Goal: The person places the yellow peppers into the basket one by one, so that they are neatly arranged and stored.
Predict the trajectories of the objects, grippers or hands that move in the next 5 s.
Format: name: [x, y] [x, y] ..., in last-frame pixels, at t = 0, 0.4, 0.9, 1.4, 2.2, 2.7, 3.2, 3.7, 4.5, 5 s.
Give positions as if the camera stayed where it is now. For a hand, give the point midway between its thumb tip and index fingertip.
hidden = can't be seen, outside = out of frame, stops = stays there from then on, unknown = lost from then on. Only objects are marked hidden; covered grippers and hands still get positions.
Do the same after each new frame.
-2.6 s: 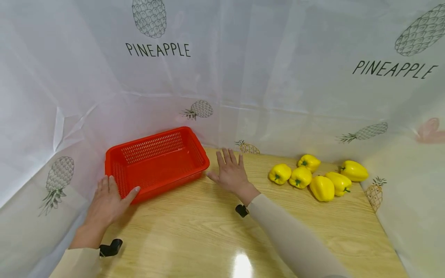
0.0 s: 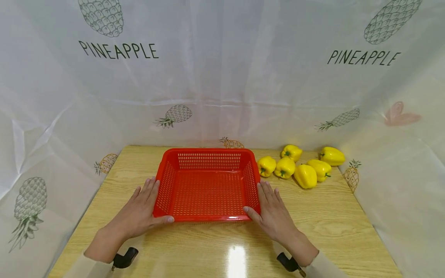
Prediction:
yellow bell pepper: [305, 176] [305, 176] [305, 176] [305, 176] [305, 176] [305, 176] [304, 174] [306, 173] [301, 170] [293, 165]
right hand: [254, 198] [256, 196] [282, 173] [308, 180] [311, 179] [309, 180] [309, 177] [311, 175] [304, 171] [295, 165]

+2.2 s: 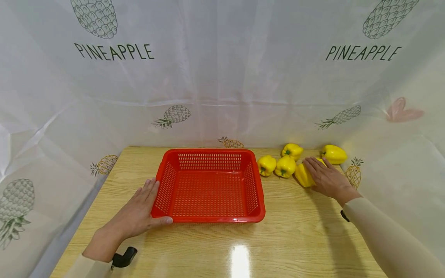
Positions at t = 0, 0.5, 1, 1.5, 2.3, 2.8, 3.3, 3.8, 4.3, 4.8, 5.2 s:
yellow bell pepper: [304, 175] [304, 175] [303, 173] [305, 171] [299, 168] [290, 164] [279, 157] [250, 152] [205, 162] [186, 170] [181, 173]
right hand: [312, 178] [310, 179] [310, 176] [312, 174] [304, 170] [295, 164] [285, 158] [256, 152] [207, 162] [186, 172] [180, 175]

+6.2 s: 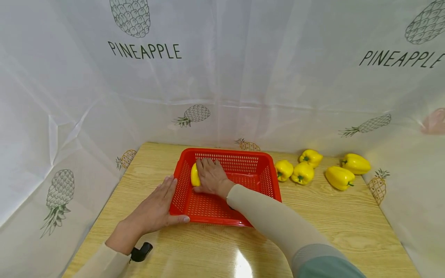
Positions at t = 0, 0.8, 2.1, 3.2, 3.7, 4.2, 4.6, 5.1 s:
yellow bell pepper: [302, 174] [302, 174] [302, 174] [307, 177] [309, 178] [310, 181] stops
right hand: [194, 175] [207, 166] [299, 157] [308, 180] [315, 184] [319, 183] [319, 185] [313, 181]

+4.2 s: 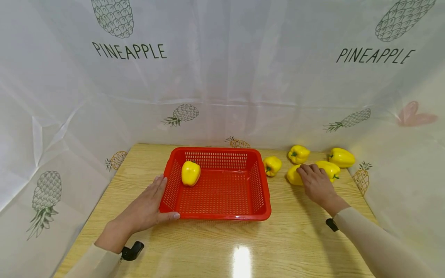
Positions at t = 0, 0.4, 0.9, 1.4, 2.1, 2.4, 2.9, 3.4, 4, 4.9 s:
yellow bell pepper: [296, 175] [297, 175] [296, 175] [296, 175] [302, 175] [302, 175] [298, 173] [297, 171] [293, 164] [259, 146]
right hand: [306, 177] [306, 179] [300, 175] [300, 175] [307, 178] [308, 178] [304, 178] [305, 176] [298, 167] [263, 148]

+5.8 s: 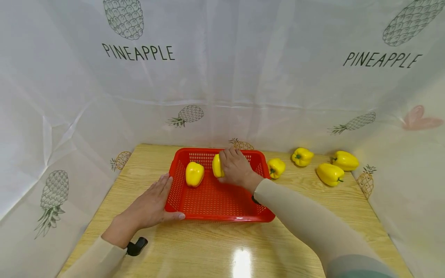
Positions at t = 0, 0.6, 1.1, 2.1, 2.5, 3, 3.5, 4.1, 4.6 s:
yellow bell pepper: [219, 165] [215, 172] [214, 174] [213, 174] [213, 175] [213, 174] [215, 175] [216, 175] [220, 176]
right hand: [220, 167] [216, 174] [215, 176] [214, 177] [214, 177] [215, 176] [214, 178] [216, 177] [218, 173]

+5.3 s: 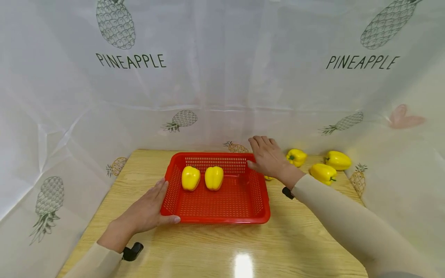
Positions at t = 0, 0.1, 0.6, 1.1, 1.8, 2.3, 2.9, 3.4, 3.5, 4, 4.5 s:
yellow bell pepper: [268, 178] [268, 178] [268, 178] [270, 172] [277, 171] [285, 180] [286, 182] [286, 182] [286, 182] [286, 180] [286, 175]
right hand: [251, 152] [259, 152] [278, 167] [270, 169] [282, 172] [288, 179] [289, 175] [290, 184] [289, 184] [290, 183] [289, 177]

